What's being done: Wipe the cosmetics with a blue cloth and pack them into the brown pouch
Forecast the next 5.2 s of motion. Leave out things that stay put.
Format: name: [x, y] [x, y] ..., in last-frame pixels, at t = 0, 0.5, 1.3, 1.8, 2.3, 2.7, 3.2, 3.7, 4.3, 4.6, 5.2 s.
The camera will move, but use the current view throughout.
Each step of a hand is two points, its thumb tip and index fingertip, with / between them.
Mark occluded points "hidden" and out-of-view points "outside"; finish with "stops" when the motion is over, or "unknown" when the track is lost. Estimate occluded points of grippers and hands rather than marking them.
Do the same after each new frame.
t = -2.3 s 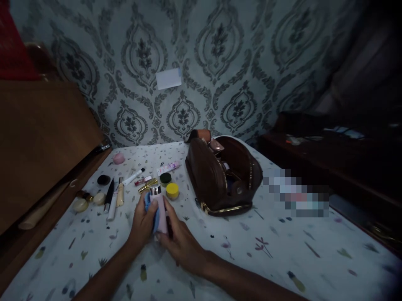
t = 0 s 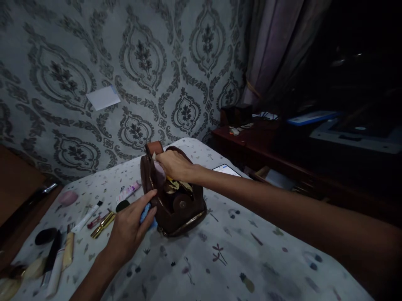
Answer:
blue cloth: [148, 216] [149, 216] [149, 216] [149, 216] [149, 216] [150, 217] [143, 249] [108, 236] [119, 236] [112, 237] [107, 238]
small jar with yellow lid: [129, 222] [129, 222] [129, 222] [129, 222] [129, 222] [129, 222] [129, 222] [129, 221] [129, 229] [123, 232] [128, 229]
left hand: [154, 208]/[157, 192] [154, 208]/[159, 188] [154, 207]/[160, 188] [155, 207]/[160, 188] [156, 207]/[159, 187] [156, 209]/[157, 188] [147, 243]/[151, 238] [103, 222]/[108, 213] [125, 236]/[125, 220] [118, 235]/[122, 224] [111, 232]/[110, 225]
right hand: [163, 166]/[162, 168] [163, 158]/[164, 160] [158, 164]/[158, 159] [161, 160]/[161, 160] [160, 156]/[161, 156] [181, 142]/[173, 138] [163, 245]/[149, 243] [129, 235]/[125, 215] [128, 241]/[122, 218] [117, 250]/[113, 226] [120, 243]/[121, 224]

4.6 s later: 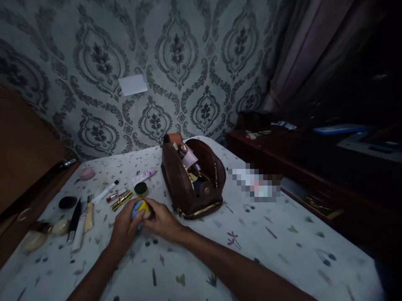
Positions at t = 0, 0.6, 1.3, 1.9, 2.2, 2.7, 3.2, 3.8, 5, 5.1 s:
blue cloth: [136, 210] [132, 210] [134, 223] [128, 227] [122, 226] [130, 224] [132, 216] [126, 221] stops
small jar with yellow lid: [143, 208] [146, 208] [143, 214] [138, 219] [133, 220] [139, 208] [139, 211] [136, 210] [134, 223] [135, 222]
left hand: [142, 208]/[144, 200] [136, 205]/[133, 200] [138, 204]/[142, 206] [134, 203]/[132, 212] [132, 201]/[134, 209] [128, 199]/[136, 201] [138, 207]/[137, 202] [126, 200]/[128, 210] [132, 206]/[134, 217] [132, 206]/[132, 218]
right hand: [140, 221]/[137, 201] [142, 217]/[143, 201] [144, 224]/[141, 200] [138, 229]/[131, 212] [133, 229]/[132, 212] [136, 218]/[141, 205] [142, 222]/[140, 208] [134, 220]/[141, 207] [133, 218]/[137, 221] [130, 221]/[138, 220]

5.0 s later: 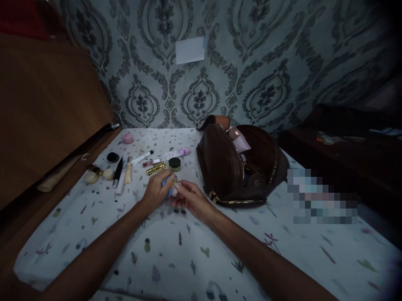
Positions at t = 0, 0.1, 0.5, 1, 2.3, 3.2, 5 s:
blue cloth: [168, 186] [167, 186] [167, 186] [166, 185] [175, 183] [165, 185] [163, 194]
small jar with yellow lid: [174, 189] [174, 188] [174, 189] [174, 184] [178, 175] [174, 184] [173, 182]
left hand: [174, 174]/[173, 184] [174, 174]/[171, 184] [175, 174]/[172, 184] [173, 173]/[169, 181] [183, 184]/[178, 167] [170, 168]/[178, 172] [169, 173]/[169, 174]
right hand: [175, 184]/[174, 189] [172, 187]/[174, 189] [169, 199]/[172, 186] [169, 192]/[174, 184] [183, 177]/[183, 179] [178, 183]/[176, 178] [172, 194]/[175, 178]

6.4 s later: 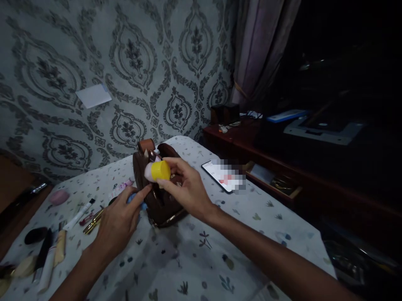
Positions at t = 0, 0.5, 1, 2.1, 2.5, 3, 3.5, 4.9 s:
blue cloth: [135, 200] [135, 205] [141, 209] [145, 208] [141, 217] [110, 214] [117, 213] [80, 222]
small jar with yellow lid: [158, 171] [151, 184] hidden [155, 189] hidden hidden hidden hidden
white tube with black cap: [79, 216] [79, 216] [79, 216] [79, 216] [79, 216] [79, 216] [79, 216] [92, 210]
small jar with dark green lid: [116, 204] [116, 204] [116, 204] [116, 204] [116, 204] [116, 204] [117, 206] [112, 212]
left hand: [134, 202]/[148, 187] [134, 206]/[147, 190] [136, 206]/[147, 189] [139, 205]/[150, 186] [139, 219]/[138, 193] [107, 214]/[110, 197] [116, 216]/[119, 203] [72, 227]/[81, 219]
right hand: [157, 180]/[159, 162] [154, 189]/[150, 186] [157, 191]/[153, 191] [183, 218]/[164, 209] [166, 213]/[156, 209] [139, 243]/[126, 247] [122, 229]/[118, 214] [119, 235]/[111, 228]

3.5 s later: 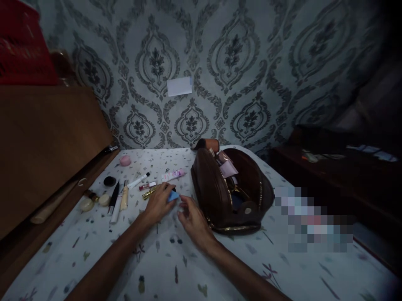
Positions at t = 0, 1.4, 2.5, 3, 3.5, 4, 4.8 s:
blue cloth: [173, 196] [140, 188] [145, 216] [154, 213] [163, 225] [160, 226] [154, 230]
white tube with black cap: [138, 180] [147, 182] [157, 215] [162, 221] [166, 219] [170, 218] [170, 216]
left hand: [172, 198]/[176, 187] [135, 189]/[140, 185] [140, 217]/[152, 212] [154, 212]/[159, 201] [168, 225]/[169, 222] [163, 224]/[166, 216] [162, 225]/[165, 221]
right hand: [180, 213]/[177, 198] [175, 216]/[169, 207] [173, 217]/[168, 209] [170, 226]/[161, 221] [172, 226]/[169, 225] [174, 214]/[173, 216] [176, 208]/[178, 209]

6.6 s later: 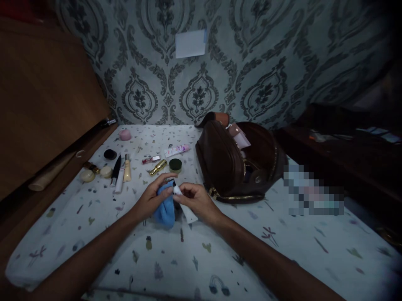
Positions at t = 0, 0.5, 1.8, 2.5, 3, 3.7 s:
blue cloth: [165, 207] [163, 204] [161, 206] [157, 198] [157, 193] [200, 199]
white tube with black cap: [184, 205] [184, 203] [176, 191] [171, 189] [171, 184] [221, 190]
left hand: [174, 186]/[177, 179] [169, 185]/[172, 183] [162, 178]/[164, 184] [164, 175]/[160, 179] [162, 169]/[159, 170] [206, 169]/[196, 170]
right hand: [173, 195]/[179, 198] [176, 190]/[174, 200] [171, 195]/[175, 192] [175, 196]/[174, 194] [180, 190]/[175, 194] [246, 203]/[233, 201]

